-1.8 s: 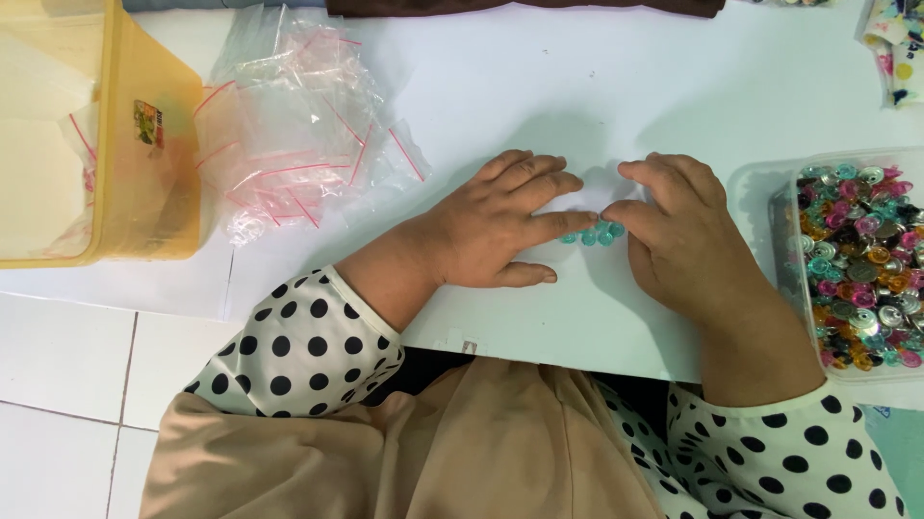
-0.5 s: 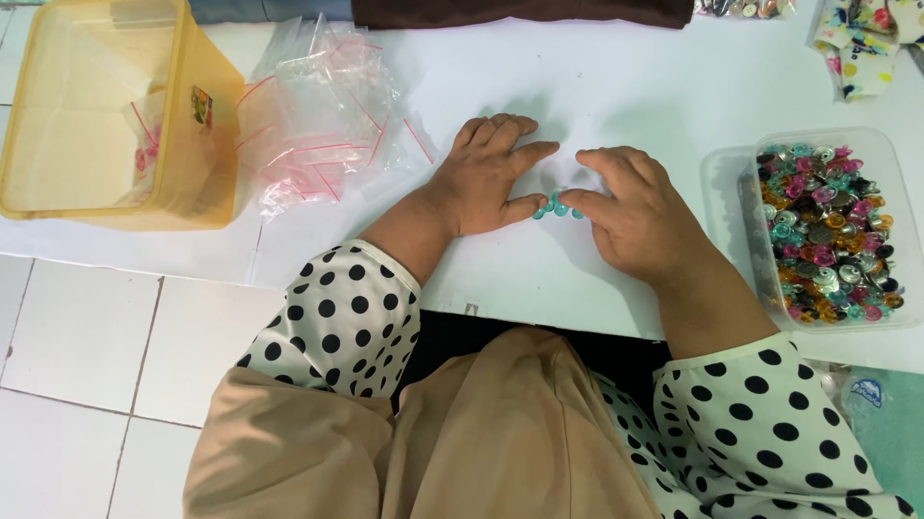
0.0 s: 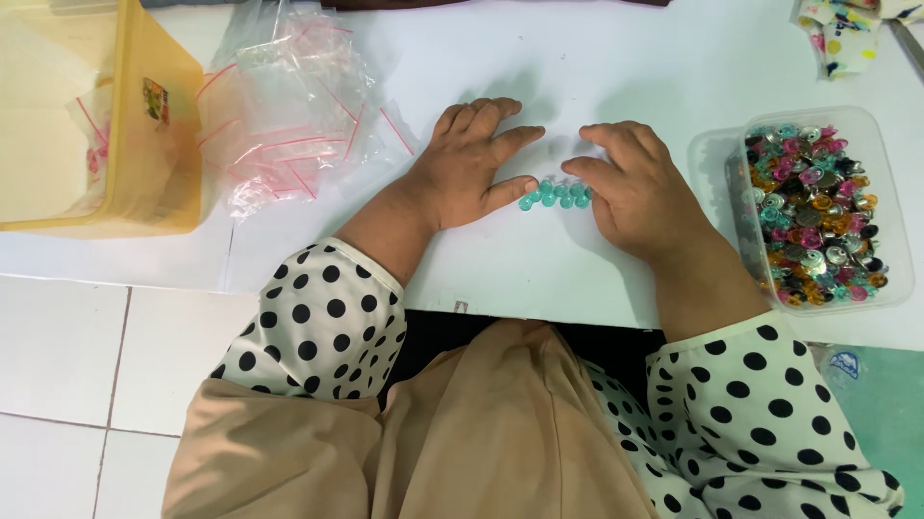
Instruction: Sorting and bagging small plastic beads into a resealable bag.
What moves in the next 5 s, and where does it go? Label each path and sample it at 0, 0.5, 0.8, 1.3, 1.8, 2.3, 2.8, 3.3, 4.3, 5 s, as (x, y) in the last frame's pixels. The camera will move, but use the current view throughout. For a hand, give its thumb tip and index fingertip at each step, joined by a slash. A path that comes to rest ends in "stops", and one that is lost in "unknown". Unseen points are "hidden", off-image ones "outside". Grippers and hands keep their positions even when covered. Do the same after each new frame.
small clear zip bag with red seal: (371, 148) (371, 148) (371, 148) (371, 148) (371, 148) (371, 148) (371, 148) (371, 148) (378, 173) (388, 203)
left hand: (534, 181)/(534, 136) (527, 184)/(534, 131) (532, 185)/(533, 139) (531, 193)/(534, 145) (528, 196)/(530, 152) (523, 215)/(547, 179) (531, 215)/(550, 168) (530, 214)/(549, 162) (398, 275)/(379, 231) (401, 272)/(382, 232)
right hand: (602, 175)/(571, 170) (612, 176)/(574, 170) (599, 179)/(573, 175) (592, 183)/(571, 178) (631, 168)/(600, 158) (613, 184)/(582, 191) (587, 200)/(588, 183) (592, 188)/(593, 171) (397, 221)/(386, 203) (426, 280)/(404, 256)

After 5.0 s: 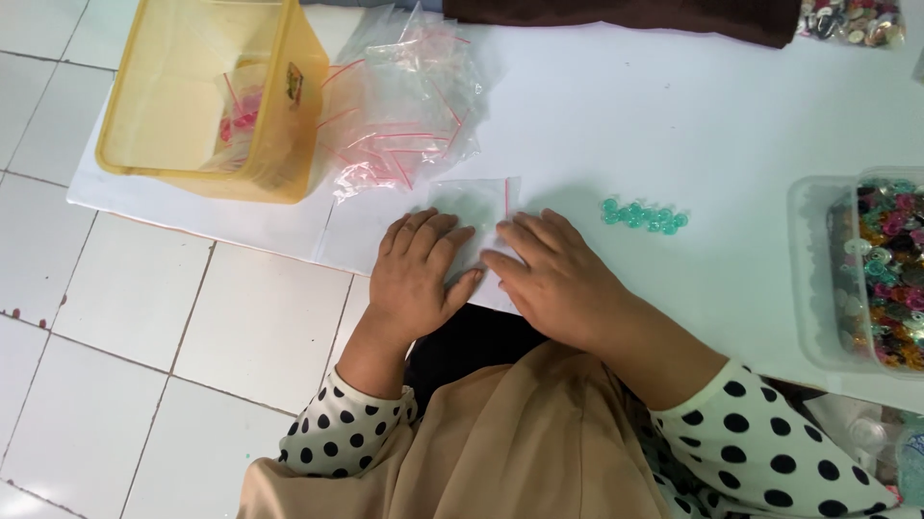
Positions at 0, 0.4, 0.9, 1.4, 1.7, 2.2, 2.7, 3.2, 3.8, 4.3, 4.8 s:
small clear zip bag with red seal: (474, 203) (464, 187) (464, 187) (464, 187) (464, 187) (464, 187) (464, 187) (464, 187) (464, 187) (466, 190) (515, 274)
left hand: (482, 269)/(469, 229) (477, 267)/(469, 227) (481, 267)/(471, 223) (492, 273)/(492, 236) (605, 332)/(617, 278) (632, 361)/(662, 304) (636, 357)/(665, 304) (629, 353)/(663, 303) (609, 376)/(634, 340) (477, 221)/(470, 211) (528, 300)/(513, 295)
right hand: (503, 280)/(488, 255) (677, 244)/(673, 214) (700, 240)/(678, 225) (702, 243)/(680, 225) (693, 278)/(674, 258) (891, 305)/(859, 286) (869, 291)/(890, 254) (891, 275)/(910, 259) (643, 333)/(647, 320) (621, 317)/(614, 307) (627, 324)/(623, 312)

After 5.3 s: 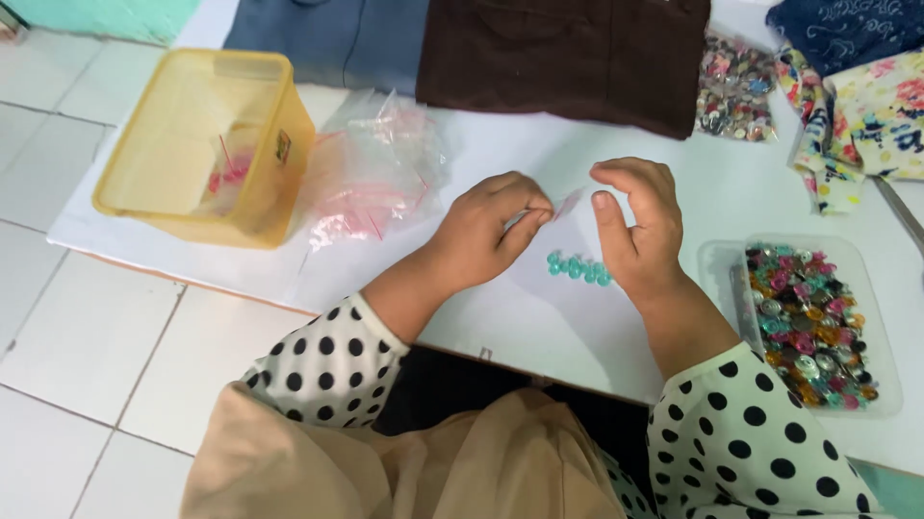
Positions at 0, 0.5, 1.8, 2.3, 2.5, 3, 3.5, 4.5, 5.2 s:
small clear zip bag with red seal: (556, 209) (579, 179) (584, 191) (581, 198) (582, 201) (598, 188) (583, 198) (594, 204) (582, 211)
left hand: (546, 209)/(547, 217) (563, 170)/(570, 178) (599, 209)/(599, 147) (593, 208)/(598, 155) (590, 206)/(598, 156) (604, 216)/(595, 164) (583, 201)/(580, 196) (597, 213)/(593, 172) (602, 216)/(606, 179)
right hand: (605, 191)/(596, 174) (614, 169)/(618, 144) (589, 196)/(596, 203) (601, 192)/(593, 191) (602, 190)/(594, 190) (608, 189)/(607, 191) (593, 197)/(599, 197) stops

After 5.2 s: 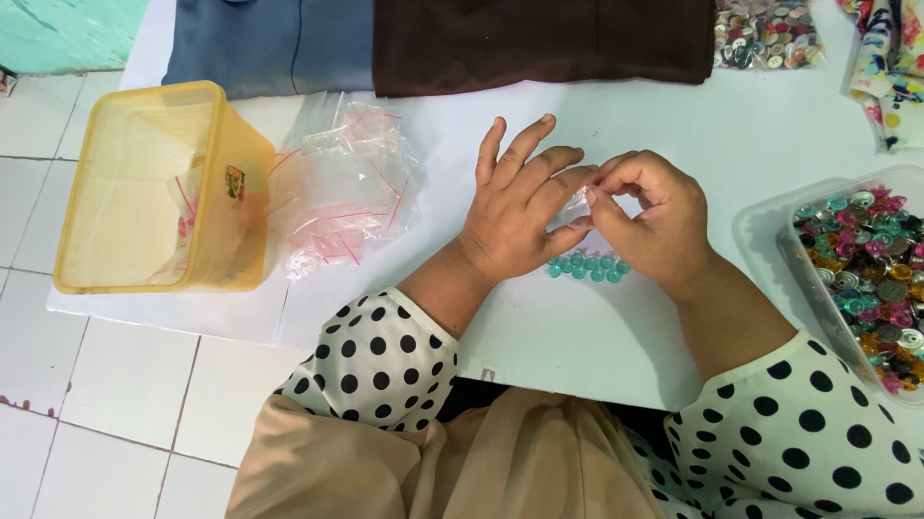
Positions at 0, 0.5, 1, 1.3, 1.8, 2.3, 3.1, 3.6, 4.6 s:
small clear zip bag with red seal: (576, 206) (535, 164) (556, 193) (553, 196) (567, 212) (474, 128) (571, 215) (568, 220) (542, 194)
teal plastic beads: (618, 271) (618, 271) (617, 254) (622, 213) hidden hidden hidden hidden hidden
teal plastic beads: (602, 268) (602, 268) (602, 268) (602, 268) (602, 268) (601, 262) (588, 214) hidden hidden
left hand: (600, 213)/(597, 169) (564, 189)/(539, 139) (579, 222)/(560, 167) (575, 228)/(562, 173) (589, 242)/(590, 181) (505, 134)/(490, 97) (590, 242)/(587, 198) (574, 244)/(585, 200) (568, 232)/(560, 174)
right hand: (591, 190)/(599, 193) (623, 287)/(617, 259) (626, 269)/(609, 264) (617, 228)/(603, 215) (600, 209)/(594, 196) (615, 267)/(595, 256) (603, 210)/(590, 217) (594, 221)/(585, 232) (599, 282)/(608, 271)

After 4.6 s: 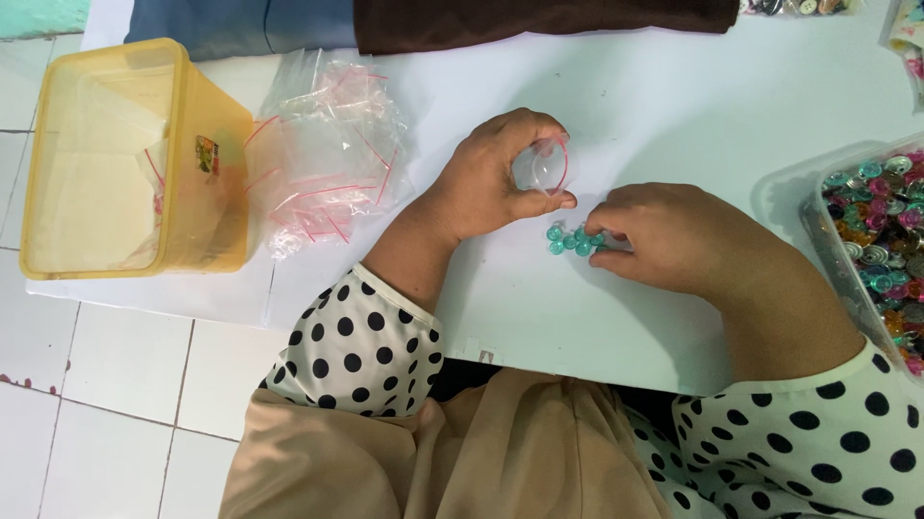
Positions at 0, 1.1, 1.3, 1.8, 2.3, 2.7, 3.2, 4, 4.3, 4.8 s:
small clear zip bag with red seal: (541, 166) (521, 138) (525, 146) (544, 170) (568, 201) (501, 121) (522, 136) (546, 165) (562, 186) (527, 148)
teal plastic beads: (577, 244) (577, 244) (583, 237) (609, 185) hidden hidden hidden hidden hidden hidden
teal plastic beads: (557, 239) (557, 239) (557, 239) (557, 239) (557, 239) (557, 239) (556, 238) (598, 183) hidden hidden
left hand: (570, 207)/(561, 143) (556, 172)/(538, 122) (563, 176)/(546, 129) (575, 206)/(564, 153) (599, 238)/(598, 182) (541, 139)/(515, 96) (561, 161)/(536, 115) (577, 199)/(566, 147) (592, 219)/(583, 164) (569, 174)/(547, 122)
right hand: (602, 260)/(611, 248) (578, 262)/(573, 230) (586, 257)/(578, 237) (615, 177)/(603, 175) (601, 195)/(589, 199) (572, 223)/(563, 215) (577, 249)/(566, 257) (608, 187)/(586, 188) (598, 185)/(589, 171) (583, 233)/(595, 235)

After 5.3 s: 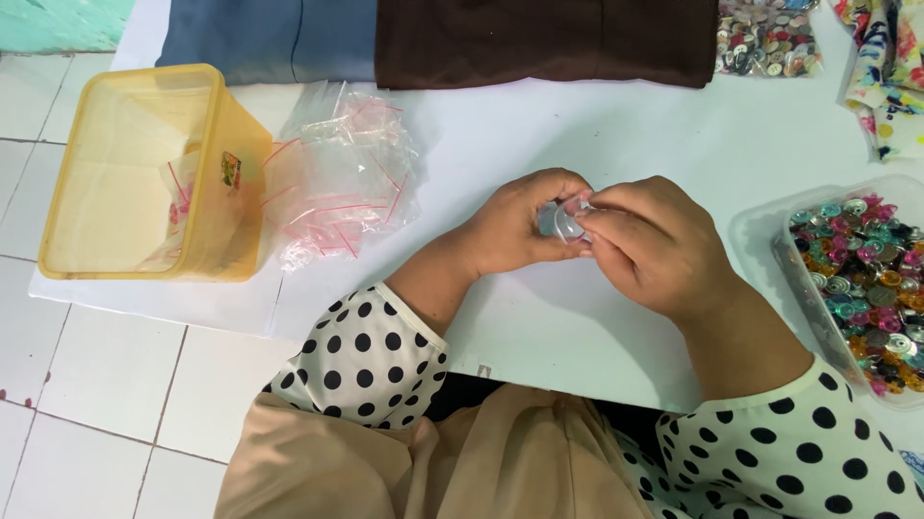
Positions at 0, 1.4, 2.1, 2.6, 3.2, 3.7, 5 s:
small clear zip bag with red seal: (564, 218) (571, 221) (575, 218) (580, 209) (574, 197) (559, 194) (560, 183)
left hand: (589, 253)/(587, 202) (582, 229)/(581, 224) (571, 211)/(584, 215) (569, 206)/(574, 211) (571, 198)/(575, 193) (576, 224)/(570, 198) (582, 231)/(579, 193)
right hand: (593, 215)/(571, 223) (591, 219)/(596, 225) (597, 206)/(598, 196) (610, 194)/(610, 188) (577, 223)/(589, 213) (582, 219)/(589, 201) (591, 218)/(592, 197)

